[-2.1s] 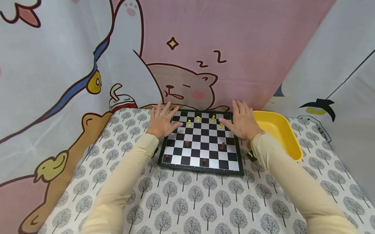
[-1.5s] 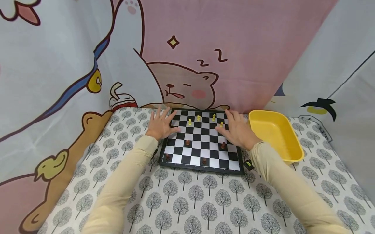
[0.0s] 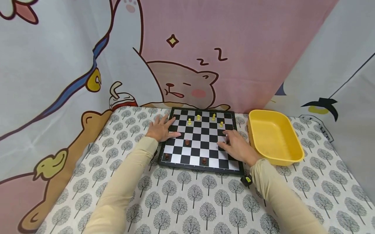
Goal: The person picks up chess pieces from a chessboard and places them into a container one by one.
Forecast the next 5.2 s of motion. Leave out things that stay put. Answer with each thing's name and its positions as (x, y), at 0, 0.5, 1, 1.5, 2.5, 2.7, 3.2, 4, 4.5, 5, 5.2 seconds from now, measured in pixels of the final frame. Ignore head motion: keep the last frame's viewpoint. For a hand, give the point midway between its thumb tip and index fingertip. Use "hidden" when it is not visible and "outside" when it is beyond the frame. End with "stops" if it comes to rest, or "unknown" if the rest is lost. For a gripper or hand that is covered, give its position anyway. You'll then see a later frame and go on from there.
dark brown chess piece: (224, 145) (224, 144) (224, 144) (224, 144) (223, 141) (223, 139) (225, 137) (232, 126) (238, 121) (250, 115) (255, 113)
right hand: (225, 137) (226, 144) (226, 147) (226, 146) (225, 143) (225, 141) (227, 138) (235, 128) (241, 124) (254, 117) (258, 116)

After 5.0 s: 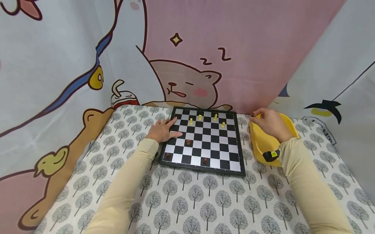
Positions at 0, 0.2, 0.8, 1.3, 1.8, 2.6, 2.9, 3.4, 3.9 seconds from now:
dark brown chess piece: (253, 116) (258, 114) (267, 114) (268, 115) (263, 118) (261, 122) (261, 122) stops
right hand: (256, 118) (261, 117) (269, 117) (271, 118) (267, 121) (266, 125) (266, 125) (267, 122) (266, 118)

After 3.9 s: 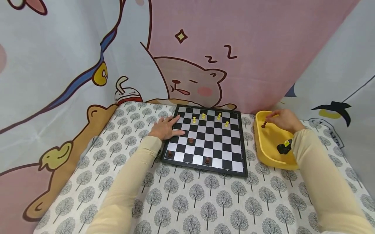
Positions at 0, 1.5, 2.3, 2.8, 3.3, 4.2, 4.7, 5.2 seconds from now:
right hand: (271, 119) (240, 128) (222, 141) (212, 152) (208, 160) stops

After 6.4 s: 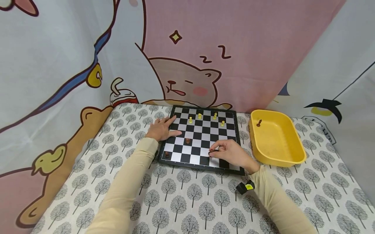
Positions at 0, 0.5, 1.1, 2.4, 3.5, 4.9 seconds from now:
dark brown chess piece: (212, 151) (218, 146) (229, 137) (262, 115) (266, 117) (261, 125)
right hand: (214, 154) (220, 148) (231, 140) (265, 117) (270, 120) (268, 122)

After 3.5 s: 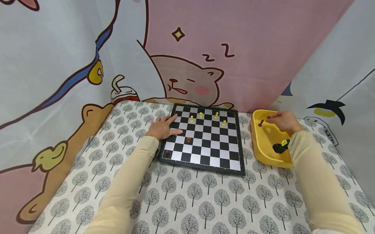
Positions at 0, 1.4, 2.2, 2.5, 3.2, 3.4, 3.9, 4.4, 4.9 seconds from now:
dark brown chess piece: (269, 118) (263, 125) (261, 122) stops
right hand: (272, 120) (270, 123) (270, 119) (267, 117) (250, 118) (244, 120) (227, 124) (213, 129) (202, 135)

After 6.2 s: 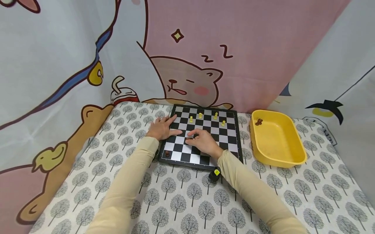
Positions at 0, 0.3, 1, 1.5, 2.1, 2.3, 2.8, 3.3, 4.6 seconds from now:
dark brown chess pawn: (188, 139) (188, 139) (188, 138) (189, 137) (192, 138) (194, 135) (200, 134) (209, 132) (237, 117)
right hand: (190, 139) (189, 141) (189, 139) (190, 139) (193, 139) (195, 137) (202, 136) (210, 133) (238, 119)

